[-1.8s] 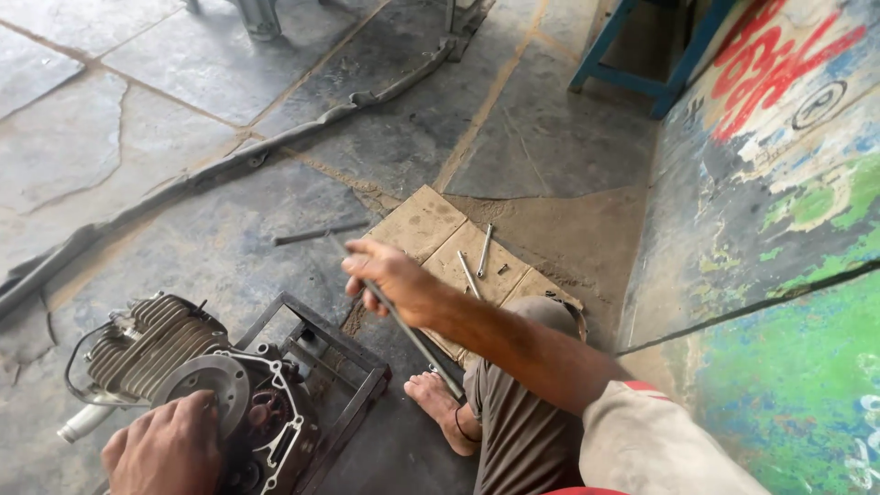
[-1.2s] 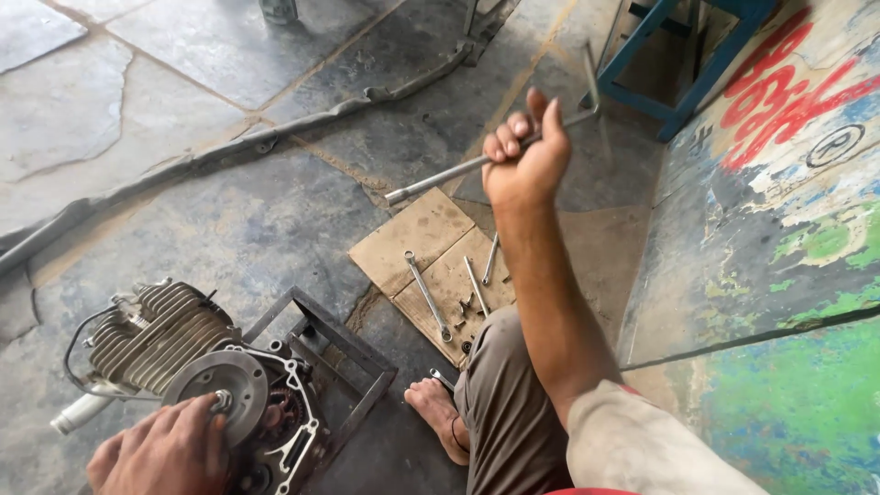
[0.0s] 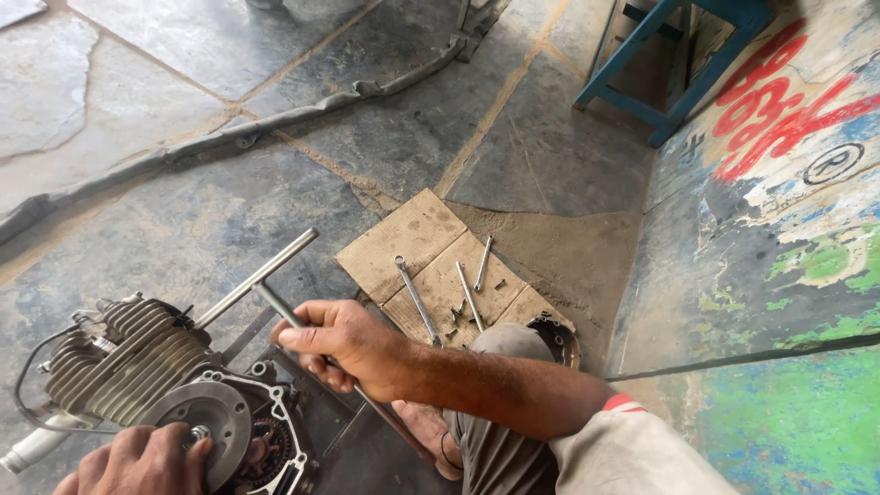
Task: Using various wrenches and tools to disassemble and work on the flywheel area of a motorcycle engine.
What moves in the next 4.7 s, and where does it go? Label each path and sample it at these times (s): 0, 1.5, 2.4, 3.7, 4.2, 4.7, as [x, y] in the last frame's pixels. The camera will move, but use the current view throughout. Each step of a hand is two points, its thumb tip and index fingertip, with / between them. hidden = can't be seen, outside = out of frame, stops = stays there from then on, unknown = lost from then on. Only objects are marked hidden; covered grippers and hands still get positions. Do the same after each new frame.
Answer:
T-handle socket wrench: [327, 352] [391, 290] [300, 370] [319, 339] [340, 277] [345, 256]
steel hex nut: [199, 436] [188, 429] [221, 422] [188, 411] [176, 416] [136, 408]
left hand: [201, 457]/[176, 436] [192, 453]/[164, 438] [231, 426]/[197, 432] [191, 424]/[170, 417] [179, 426]/[161, 412] [154, 406]/[106, 431]
right hand: [287, 336]/[280, 343] [367, 265]/[363, 283] [262, 371]/[264, 373] [273, 312]/[262, 307] [322, 240]/[307, 236] [325, 225]/[313, 221]

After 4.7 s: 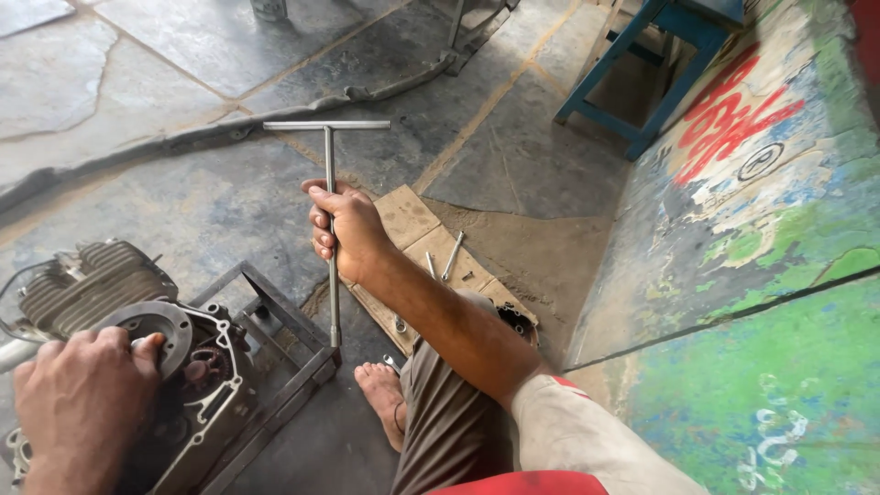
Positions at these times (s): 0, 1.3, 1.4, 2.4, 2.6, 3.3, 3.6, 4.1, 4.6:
T-handle socket wrench: [333, 223] [241, 291] [225, 299] [220, 307] [248, 305] [283, 317] [267, 330] [256, 327] [259, 323]
steel hex nut: [142, 345] [162, 363] [166, 363] hidden hidden hidden [135, 352] [136, 348] [137, 344]
left hand: [157, 345]/[114, 363] [166, 371]/[134, 366] [168, 372]/[146, 370] [146, 365]/[141, 355] [151, 352]/[130, 346] [148, 362]/[127, 348] [148, 355]/[116, 353] [143, 354]/[120, 348] [136, 363]/[116, 337]
right hand: [316, 193]/[307, 190] [203, 258]/[187, 261] [188, 267]/[172, 271] [172, 295]/[163, 294] [196, 294]/[189, 284] [226, 302]/[226, 291] [209, 315]/[206, 304] [196, 308]/[192, 299] [206, 304]/[201, 297]

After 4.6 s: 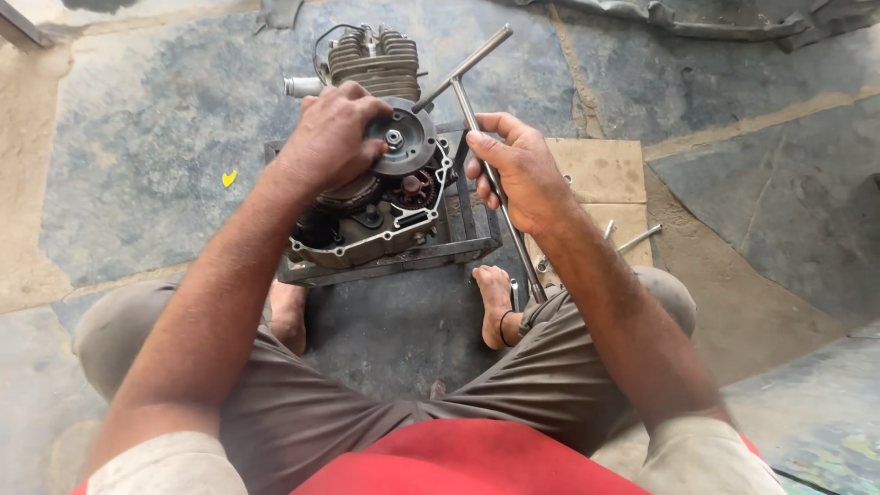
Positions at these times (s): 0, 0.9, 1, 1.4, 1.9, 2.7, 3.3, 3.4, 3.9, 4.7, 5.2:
T-handle socket wrench: [492, 179] [498, 184] [498, 179] [501, 174] [504, 165] [504, 165] [502, 166] [507, 166] [502, 168] [499, 167] [504, 181]
left hand: [385, 151]/[384, 122] [391, 141]/[379, 124] [381, 141]/[382, 120] [374, 138]/[384, 118] [380, 143]/[386, 132] [378, 123]/[372, 113] [402, 137]/[379, 119] [397, 138]/[384, 118] [389, 137]/[385, 123] [392, 133]/[395, 120] [386, 139]/[388, 128]
right hand: [473, 135]/[465, 128] [483, 137]/[476, 127] [483, 136]/[476, 125] [486, 129]/[478, 119] [492, 120]/[484, 109] [491, 122]/[482, 111] [491, 121]/[483, 110] [493, 121]/[485, 109] [488, 122]/[478, 110] [486, 121]/[477, 109] [470, 147]/[466, 124]

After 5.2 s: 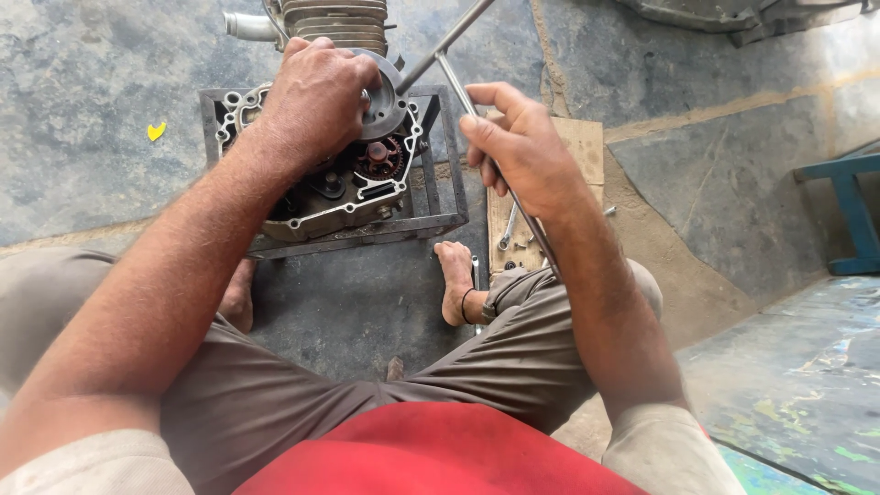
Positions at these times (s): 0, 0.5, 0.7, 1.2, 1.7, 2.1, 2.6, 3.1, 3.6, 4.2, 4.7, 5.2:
T-handle socket wrench: [498, 162] [539, 99] [549, 76] [521, 71] [499, 76] [581, 50] [571, 61] [587, 71] [599, 75] [600, 78] [601, 93] [538, 81]
round ribbed metal cover plate: hidden hidden hidden hidden [303, 114] [297, 88] [371, 80] [369, 88] [360, 87] [367, 96] [376, 99] [373, 86]
left hand: [364, 102]/[366, 89] [354, 95]/[338, 52] [349, 110]/[333, 64] [333, 149]/[321, 65] [294, 164]/[293, 86] [315, 142]/[292, 70] [379, 132]/[366, 52] [356, 139]/[381, 61] [340, 123]/[382, 62] [334, 118]/[401, 56] [353, 140]/[331, 83] [365, 120]/[358, 64]
right hand: [467, 121]/[461, 95] [526, 78]/[514, 67] [534, 65]/[529, 59] [531, 60]/[539, 42] [496, 70]/[495, 55] [592, 36]/[591, 18] [651, 33]/[644, 35] [673, 38]/[669, 60] [674, 39]/[663, 70] [663, 38]/[650, 42] [656, 45]/[641, 53] [531, 53]/[519, 104]

